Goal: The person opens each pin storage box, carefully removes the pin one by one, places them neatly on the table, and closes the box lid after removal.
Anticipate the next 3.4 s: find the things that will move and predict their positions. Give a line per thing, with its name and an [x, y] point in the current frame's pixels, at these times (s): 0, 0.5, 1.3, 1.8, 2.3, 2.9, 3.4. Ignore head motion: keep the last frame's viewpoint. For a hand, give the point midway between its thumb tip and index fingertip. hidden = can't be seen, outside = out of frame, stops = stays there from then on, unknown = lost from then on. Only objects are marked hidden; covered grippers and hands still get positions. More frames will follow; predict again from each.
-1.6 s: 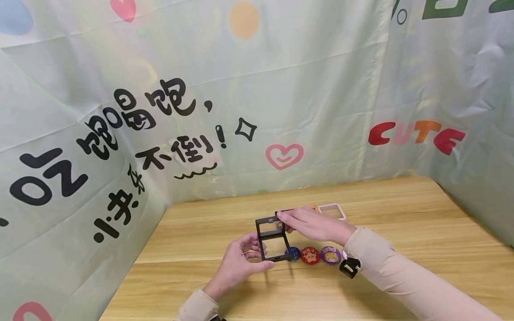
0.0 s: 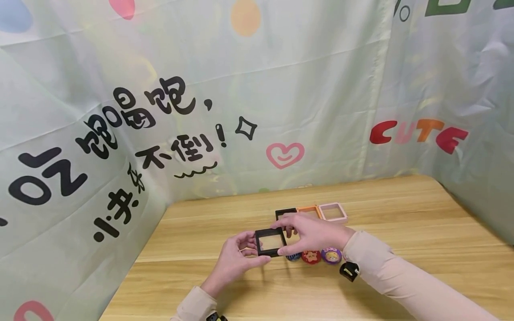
black square pin box with clear window: [271, 243] [273, 240] [264, 228] [259, 223] [264, 222] stops
left hand: [270, 248] [274, 244] [266, 232] [261, 226] [265, 224] stops
right hand: [278, 242] [279, 240] [294, 230] [308, 230] [311, 231] [315, 231] [318, 228]

